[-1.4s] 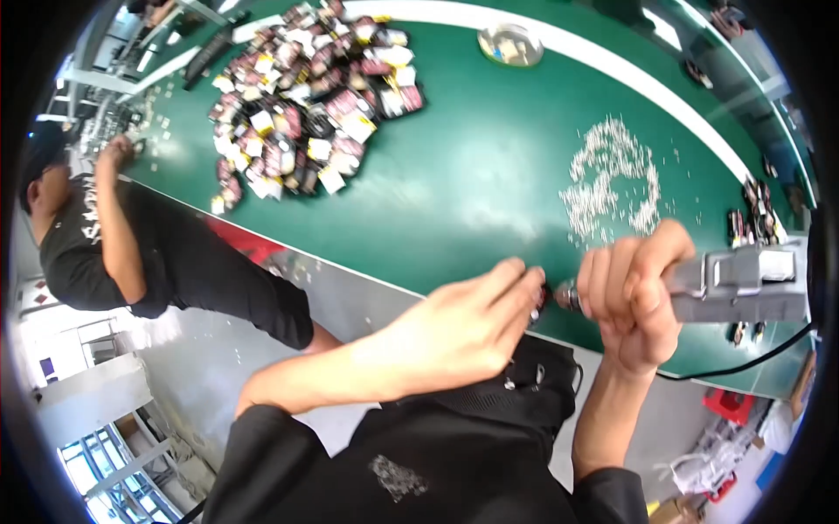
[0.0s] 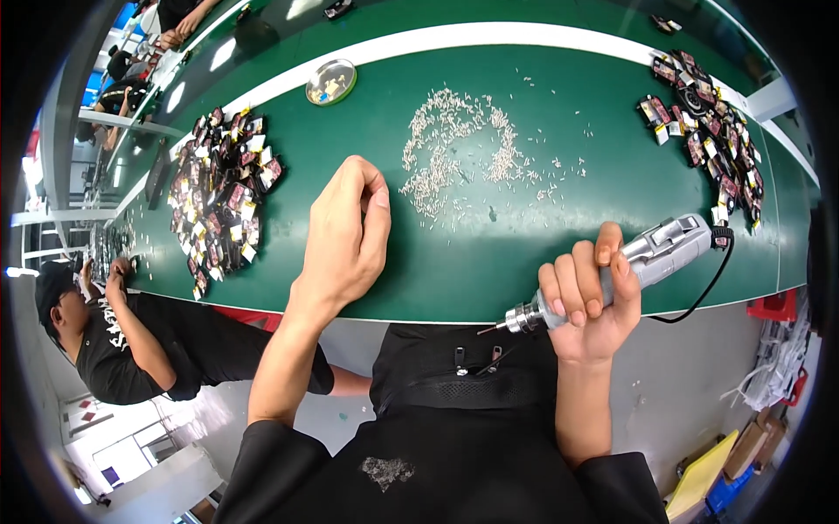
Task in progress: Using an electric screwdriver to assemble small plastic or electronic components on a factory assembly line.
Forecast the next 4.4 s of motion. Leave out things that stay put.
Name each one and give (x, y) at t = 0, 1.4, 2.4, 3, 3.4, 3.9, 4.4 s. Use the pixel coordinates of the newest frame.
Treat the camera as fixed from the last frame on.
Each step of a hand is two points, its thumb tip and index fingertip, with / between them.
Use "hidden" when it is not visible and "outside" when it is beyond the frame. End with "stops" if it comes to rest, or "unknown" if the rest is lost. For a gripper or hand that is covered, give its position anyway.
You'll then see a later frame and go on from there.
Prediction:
silver electric screwdriver: (616, 272) (560, 295) (560, 273) (562, 273) (551, 281) (516, 313) (497, 329)
small black component with pink label: (338, 8) hidden (307, 29) (321, 89) (372, 265) (394, 273) (444, 290)
tiny silver screw: hidden (455, 309) hidden hidden (420, 323) (394, 349) hidden
left hand: (382, 189)/(378, 190) (443, 302)/(447, 306) (310, 28)/(291, 29) (310, 107)/(321, 71) (379, 296)/(380, 244) (387, 284)/(389, 260) (422, 317)/(429, 281)
right hand: (625, 254)/(609, 263) (649, 253)/(620, 255) (547, 253)/(541, 257) (557, 253)/(547, 258) (566, 252)/(550, 260) (524, 288)/(512, 291) (465, 315)/(456, 317)

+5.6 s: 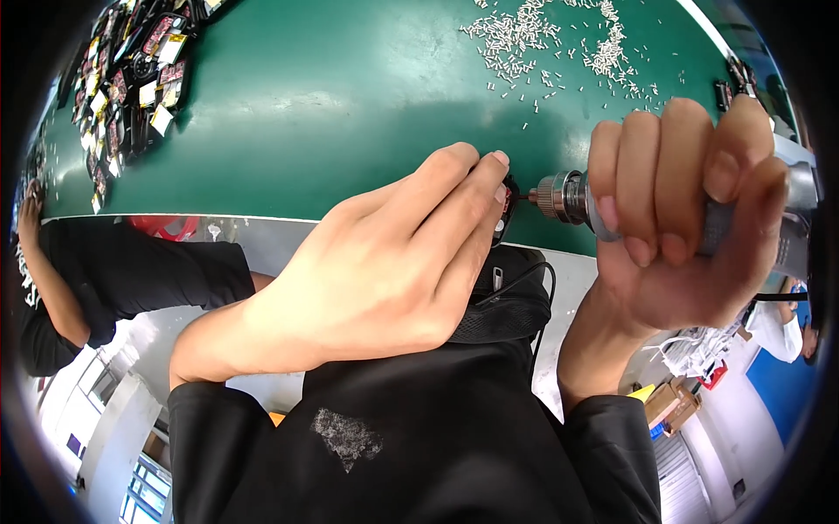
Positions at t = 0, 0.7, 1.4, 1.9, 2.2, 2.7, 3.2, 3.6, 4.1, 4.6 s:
silver electric screwdriver: (682, 210) (725, 264) (693, 248) (699, 249) (695, 253) (709, 293) (700, 288) (704, 300) (708, 274) (667, 244)
tiny silver screw: hidden hidden hidden hidden (467, 88) (511, 253) (529, 265) (533, 263) (537, 235) hidden
right hand: (790, 186)/(728, 194) (754, 273)/(726, 245) (707, 241)/(684, 233) (702, 239)/(688, 235) (706, 240)/(693, 240) (787, 294)/(778, 287) (787, 292)/(778, 281) (788, 309)/(777, 300) (776, 272)/(770, 264) (686, 215)/(669, 217)

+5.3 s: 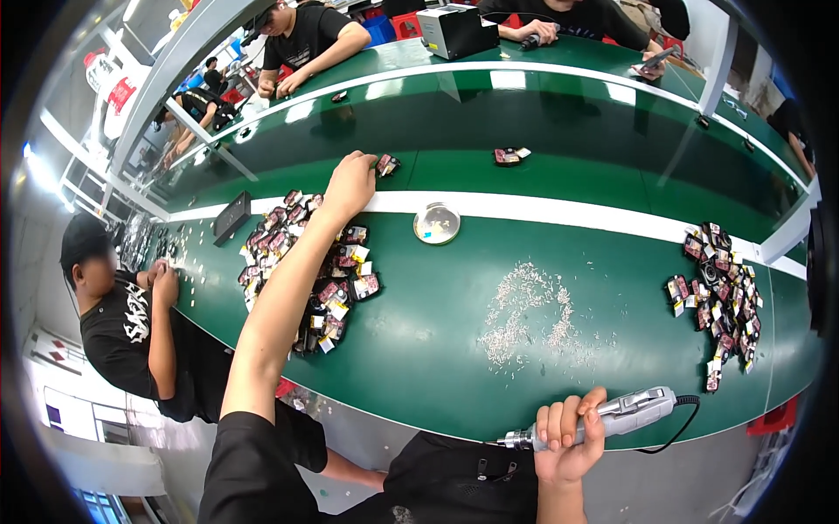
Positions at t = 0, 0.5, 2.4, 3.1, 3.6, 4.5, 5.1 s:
silver electric screwdriver: (596, 419) (590, 429) (535, 455) (562, 438) (554, 420) (550, 423) (617, 433)
small black component with pink label: (387, 165) (373, 170) (497, 421) (499, 429) (502, 432) (488, 427) (484, 421)
left hand: (369, 168)/(374, 156) (377, 172)/(377, 159) (473, 430)/(486, 411) (469, 438)/(487, 418) (468, 436)/(486, 415) (467, 440)/(492, 429) (467, 428)/(488, 417)
right hand: (595, 410)/(586, 414) (590, 414)/(582, 417) (504, 446)/(506, 440) (610, 423)/(586, 419) (600, 398)/(572, 399) (549, 420)/(535, 412) (628, 420)/(620, 421)

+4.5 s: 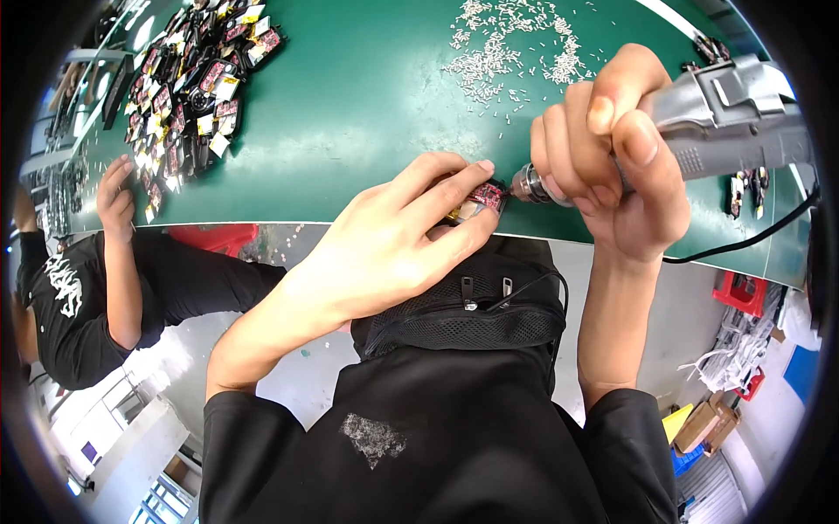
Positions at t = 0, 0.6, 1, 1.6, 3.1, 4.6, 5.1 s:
silver electric screwdriver: (655, 141) (696, 210) (685, 200) (677, 199) hidden (650, 204) (648, 192)
small black component with pink label: (480, 203) (478, 187) (181, 31) hidden hidden hidden hidden
tiny silver screw: hidden hidden hidden hidden (519, 208) (490, 220) (488, 216)
left hand: (450, 231)/(489, 203) (446, 210)/(480, 183) (184, 53)/(178, 20) (438, 36)/(447, 20) (512, 196)/(521, 213) outside outside
right hand: (656, 131)/(612, 122) (715, 190)/(694, 192) (695, 171)/(682, 179) (690, 184)/(676, 187) unknown

